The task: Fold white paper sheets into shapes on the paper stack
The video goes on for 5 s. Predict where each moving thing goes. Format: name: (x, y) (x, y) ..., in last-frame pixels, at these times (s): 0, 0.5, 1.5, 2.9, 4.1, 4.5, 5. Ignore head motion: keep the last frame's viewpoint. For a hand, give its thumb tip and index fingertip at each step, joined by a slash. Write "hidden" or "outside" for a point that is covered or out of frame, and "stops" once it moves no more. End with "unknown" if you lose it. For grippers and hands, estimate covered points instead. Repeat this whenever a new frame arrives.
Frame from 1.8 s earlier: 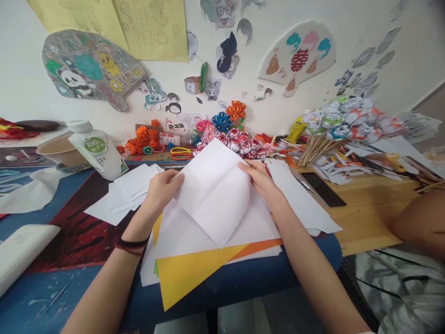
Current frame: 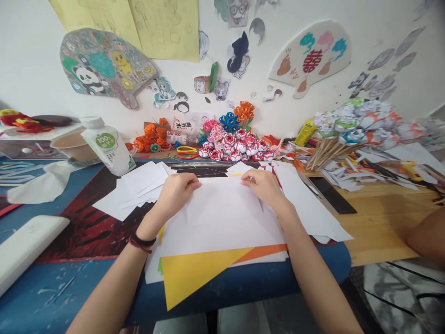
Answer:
white paper sheet: (219, 201) (219, 202) (216, 210) (217, 208) (224, 190) (208, 166) (213, 215)
left hand: (199, 183)/(199, 188) (202, 185)/(202, 190) (213, 192)/(215, 194) (210, 189)/(211, 191) (215, 181)/(214, 174) (201, 171)/(199, 169) (215, 188)/(218, 191)
right hand: (242, 181)/(241, 182) (231, 185)/(228, 188) (221, 190)/(220, 193) (233, 183)/(230, 186) (242, 175)/(237, 172) (214, 203)/(201, 202) (225, 181)/(225, 170)

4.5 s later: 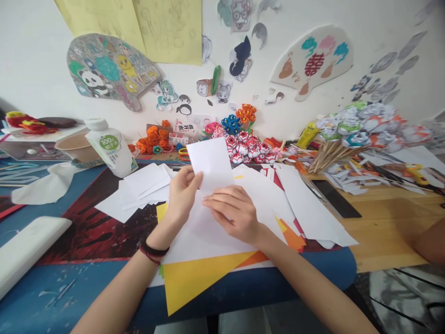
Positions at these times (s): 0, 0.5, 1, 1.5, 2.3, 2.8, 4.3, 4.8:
white paper sheet: (211, 169) (215, 218) (210, 219) (210, 219) (210, 219) (214, 214) (207, 230) (207, 230)
left hand: (203, 173)/(201, 171) (217, 190)/(220, 193) (215, 188)/(216, 188) (216, 187)/(216, 187) (217, 188)/(216, 189) stops
right hand: (216, 206)/(204, 205) (227, 183)/(227, 173) (227, 184)/(234, 192) (226, 183)/(234, 191) (227, 182)/(243, 190) (233, 179)/(246, 188) (222, 188)/(238, 195) (222, 188)/(238, 195)

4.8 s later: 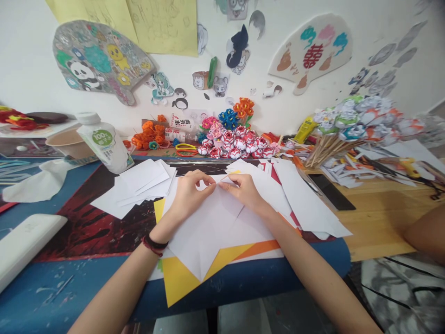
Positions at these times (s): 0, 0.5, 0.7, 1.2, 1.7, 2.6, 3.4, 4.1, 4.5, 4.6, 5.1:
white paper sheet: (205, 225) (206, 225) (206, 225) (209, 219) (213, 210) (229, 195) (250, 170) (224, 173) (232, 179) (233, 179) (224, 172)
left hand: (213, 184)/(214, 186) (213, 184)/(214, 186) (213, 185)/(214, 186) (214, 185)/(214, 186) (212, 185)/(212, 186) (210, 184)/(209, 185) (206, 179)/(204, 181) (192, 169)/(195, 172) (221, 188)/(217, 170) (222, 191)/(221, 176) (202, 171)/(202, 175)
right hand: (220, 183)/(236, 190) (220, 183)/(237, 190) (221, 182)/(236, 190) (224, 179)/(233, 188) (231, 174)/(241, 183) (252, 163)/(253, 170) (277, 155)/(277, 157) (252, 169)/(251, 171) (251, 166)/(255, 174) (251, 166)/(254, 173) (254, 164)/(260, 158)

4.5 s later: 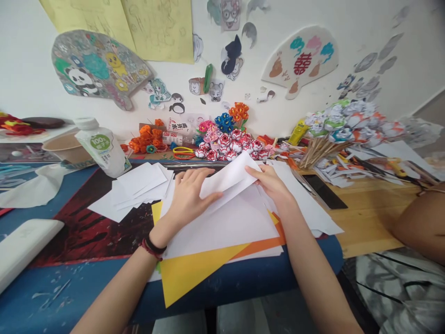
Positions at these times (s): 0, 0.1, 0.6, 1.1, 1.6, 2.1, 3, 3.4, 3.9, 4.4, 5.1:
white paper sheet: (228, 181) (229, 181) (220, 174) (227, 203) (222, 237) (222, 243) (219, 247) (216, 246) (228, 214) (229, 208) (231, 212)
left hand: (217, 189)/(214, 173) (219, 193)/(218, 178) (199, 174)/(199, 177) (204, 182)/(202, 187) (218, 188)/(216, 190) (220, 184)/(218, 190) (218, 189)/(217, 195) (219, 186)/(218, 192) (202, 179)/(192, 184) (199, 176)/(196, 179) (204, 176)/(200, 182)
right hand: (246, 168)/(251, 175) (246, 168)/(250, 175) (249, 166)/(255, 160) (240, 168)/(239, 170) (219, 187)/(219, 189) (222, 185)/(220, 189) (221, 190)/(219, 195) (221, 187)/(219, 192) (230, 173)/(228, 174) (241, 166)/(242, 170) (232, 174)/(232, 177)

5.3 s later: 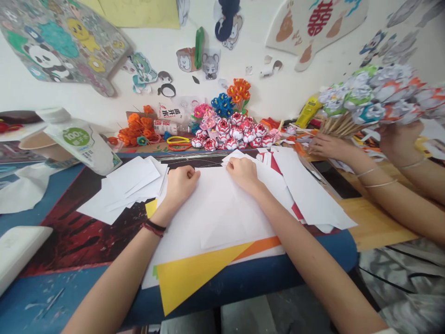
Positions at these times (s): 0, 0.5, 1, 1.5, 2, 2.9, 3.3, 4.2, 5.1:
white paper sheet: (229, 208) (228, 206) (228, 205) (211, 183) (211, 188) (212, 187) (211, 189) stops
left hand: (197, 172)/(195, 180) (198, 174)/(196, 182) (203, 179)/(193, 192) (196, 172)/(193, 178) (195, 174)/(191, 183) (201, 186)/(189, 197) (199, 186)/(186, 198) (200, 195)/(183, 201) (200, 206)/(185, 211)

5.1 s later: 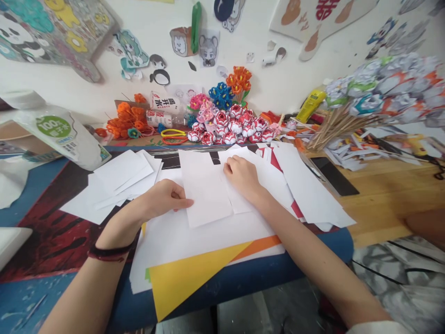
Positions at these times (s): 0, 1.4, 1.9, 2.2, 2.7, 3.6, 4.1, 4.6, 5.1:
white paper sheet: (206, 187) (198, 167) (199, 170) (201, 187) (189, 177) stops
left hand: (196, 205)/(180, 210) (189, 175)/(184, 185) (199, 178)/(178, 139) (207, 189)/(201, 156) (187, 165)/(180, 157) (190, 167)/(183, 164) (195, 171)/(190, 166) stops
right hand: (228, 165)/(228, 168) (211, 171)/(208, 175) (207, 179)/(206, 179) (206, 188)/(209, 189) (204, 179)/(205, 172) (211, 172)/(211, 175) (212, 172)/(215, 179) (215, 167)/(217, 177) (216, 170)/(216, 179)

